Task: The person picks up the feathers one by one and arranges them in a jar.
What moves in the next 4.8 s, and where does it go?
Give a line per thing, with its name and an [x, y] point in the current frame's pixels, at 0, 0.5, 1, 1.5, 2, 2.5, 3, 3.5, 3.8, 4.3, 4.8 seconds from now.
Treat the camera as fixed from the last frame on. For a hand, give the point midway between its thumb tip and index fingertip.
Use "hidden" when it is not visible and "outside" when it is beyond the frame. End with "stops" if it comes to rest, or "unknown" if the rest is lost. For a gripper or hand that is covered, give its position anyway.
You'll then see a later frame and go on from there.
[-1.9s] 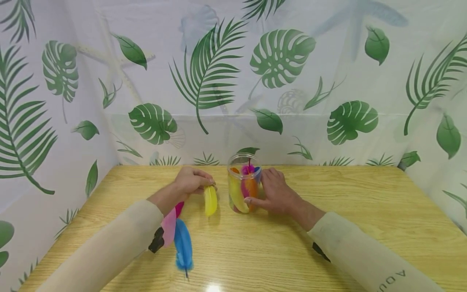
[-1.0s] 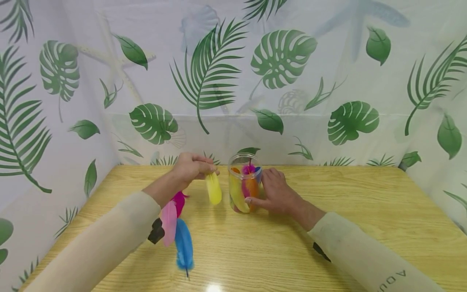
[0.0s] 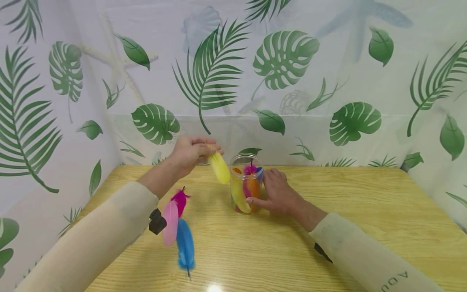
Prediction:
yellow feather: [220, 167] [225, 159] [238, 154] [238, 164] [241, 189] stops
left hand: [225, 146] [233, 137] [243, 133] [247, 141] [243, 140] [243, 142] [228, 147] [214, 154] [212, 160] [203, 166] [195, 169]

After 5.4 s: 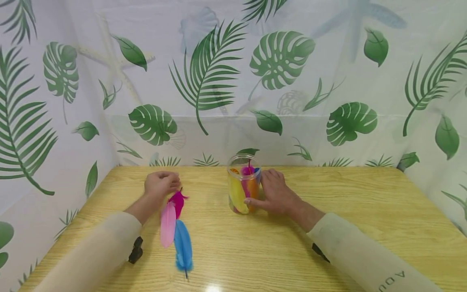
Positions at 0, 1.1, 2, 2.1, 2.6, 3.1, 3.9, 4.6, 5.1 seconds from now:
magenta feather: [177, 204] hidden [163, 217] [165, 212] [168, 208] [170, 205] [179, 196] [183, 197] [185, 182]
light pink feather: [168, 225] [168, 225] [168, 225] [168, 225] [168, 225] [168, 225] [190, 215] [197, 214] [201, 196]
left hand: [189, 172] [197, 185] [200, 185] [198, 185] [196, 188] [196, 187] [190, 184] [190, 184] [191, 172]

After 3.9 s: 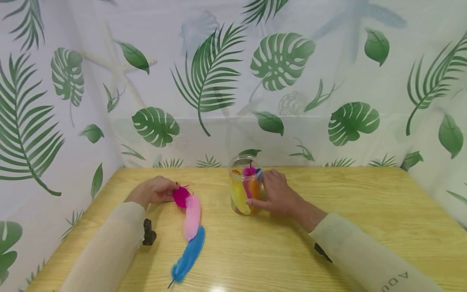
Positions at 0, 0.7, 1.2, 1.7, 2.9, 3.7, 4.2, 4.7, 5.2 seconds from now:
magenta feather: [182, 197] [186, 198] [188, 184] [190, 177] [210, 159] [219, 148] [228, 157] [236, 159] [243, 165]
light pink feather: [192, 217] [199, 215] [203, 197] [202, 205] stops
left hand: [192, 185] [193, 185] [193, 173] [194, 165] [211, 148] [217, 138] [228, 143] [238, 140] [248, 144]

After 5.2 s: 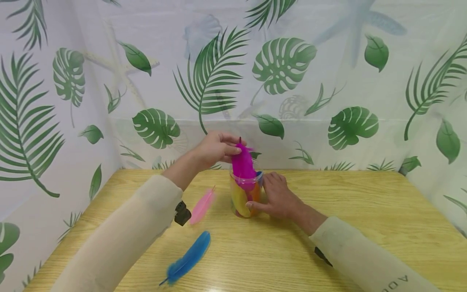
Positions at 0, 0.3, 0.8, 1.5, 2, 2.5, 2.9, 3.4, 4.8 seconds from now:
magenta feather: [244, 167] [245, 170] [246, 174] [246, 176] [246, 179] [247, 182] [246, 190] stops
left hand: [249, 147] [251, 150] [253, 154] [253, 155] [253, 157] [253, 155] [247, 149] [232, 157] [224, 181]

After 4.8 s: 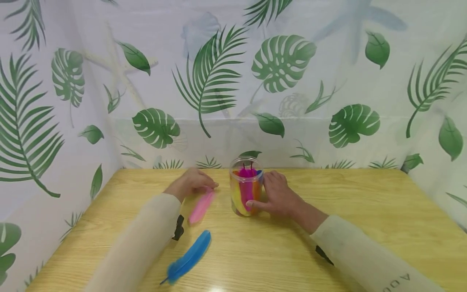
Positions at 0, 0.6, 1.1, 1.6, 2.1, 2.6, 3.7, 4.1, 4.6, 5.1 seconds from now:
light pink feather: [201, 207] [204, 206] [213, 209] [210, 201] [213, 177] [219, 162] [240, 161] [246, 170] [248, 175] [248, 181]
left hand: [224, 181] [225, 183] [224, 181] [217, 172] [218, 150] [222, 134] [245, 132] [251, 140] [254, 146] [257, 152]

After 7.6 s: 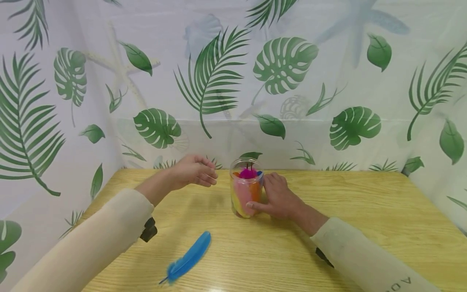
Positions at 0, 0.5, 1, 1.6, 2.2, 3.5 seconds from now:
blue feather: [190, 257] [190, 257] [190, 257] [191, 258] [191, 251] [223, 229]
left hand: [223, 168] [221, 199] [219, 218] [220, 225] [219, 221] [218, 214]

